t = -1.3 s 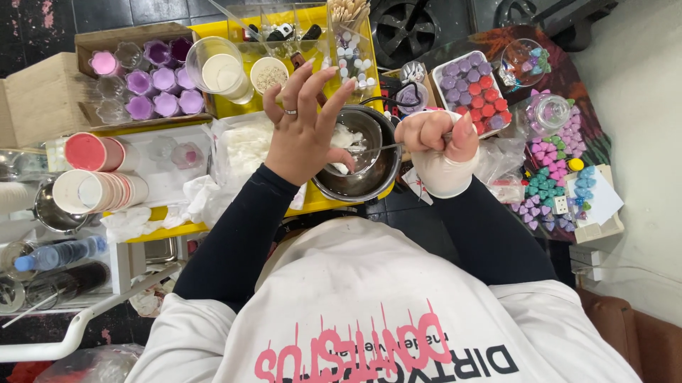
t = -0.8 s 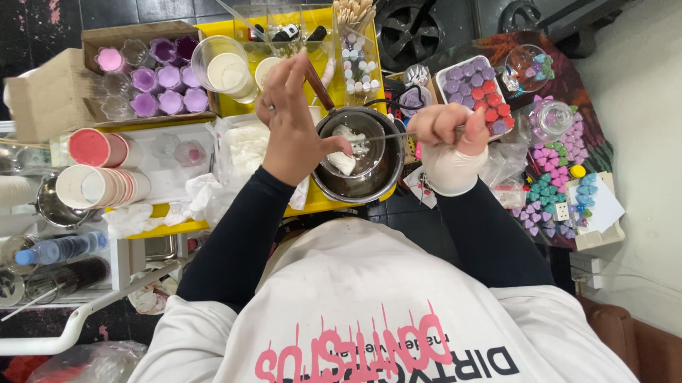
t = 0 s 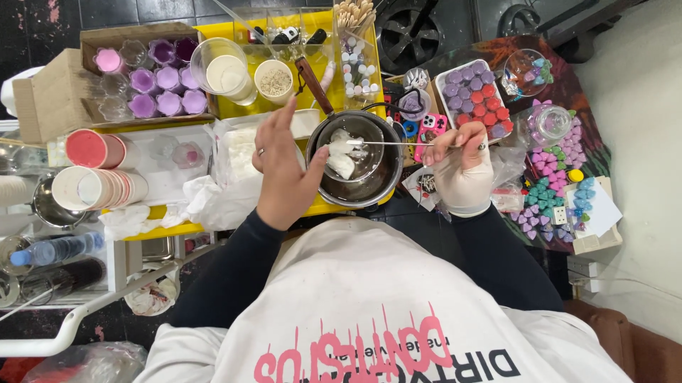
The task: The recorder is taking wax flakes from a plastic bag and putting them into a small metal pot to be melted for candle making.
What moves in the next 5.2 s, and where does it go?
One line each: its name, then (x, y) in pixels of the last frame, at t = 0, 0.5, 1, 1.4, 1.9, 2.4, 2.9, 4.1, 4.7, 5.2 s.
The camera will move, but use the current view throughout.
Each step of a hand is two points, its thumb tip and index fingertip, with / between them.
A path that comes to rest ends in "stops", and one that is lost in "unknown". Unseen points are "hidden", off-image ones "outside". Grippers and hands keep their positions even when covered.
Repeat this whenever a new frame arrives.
long thin metal stirring spoon: (413, 144) (406, 180) (412, 171) (419, 146) (414, 159) (421, 163) (441, 158) (410, 134) (407, 133) (406, 129)
left hand: (324, 152)/(289, 100) (343, 150)/(315, 86) (345, 165)/(308, 89) (332, 153)/(283, 86) (316, 110)/(307, 69) (322, 99)/(301, 56) (322, 99)/(294, 53) (359, 154)/(356, 148) (376, 168)/(376, 158) (371, 179)/(361, 176)
right hand: (482, 135)/(462, 142) (447, 191)/(441, 183) (459, 179)/(453, 170) (492, 136)/(467, 146) (486, 149)/(461, 152) (500, 158)/(473, 157) (527, 156)/(495, 153) (463, 110)/(448, 114) (444, 105)/(429, 112) (457, 79)/(437, 89)

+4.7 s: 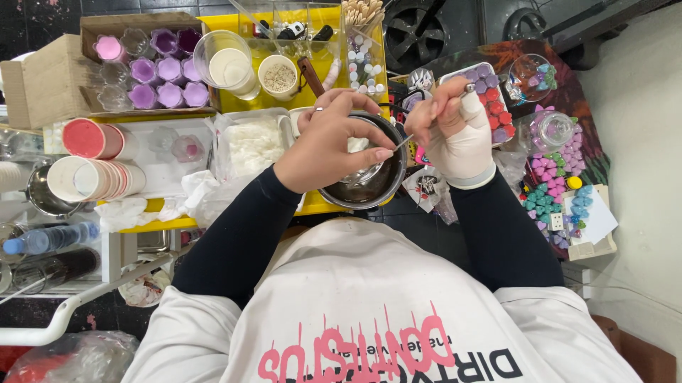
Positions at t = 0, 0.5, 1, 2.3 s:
long thin metal stirring spoon: (418, 130) (417, 126) (423, 126) (439, 135)
left hand: (384, 163)/(385, 153) (378, 175)/(369, 171) (375, 183)/(366, 181) (354, 157)/(313, 78)
right hand: (458, 103)/(442, 109) (471, 77)/(450, 86) (484, 75)/(457, 65) (491, 136)/(478, 133)

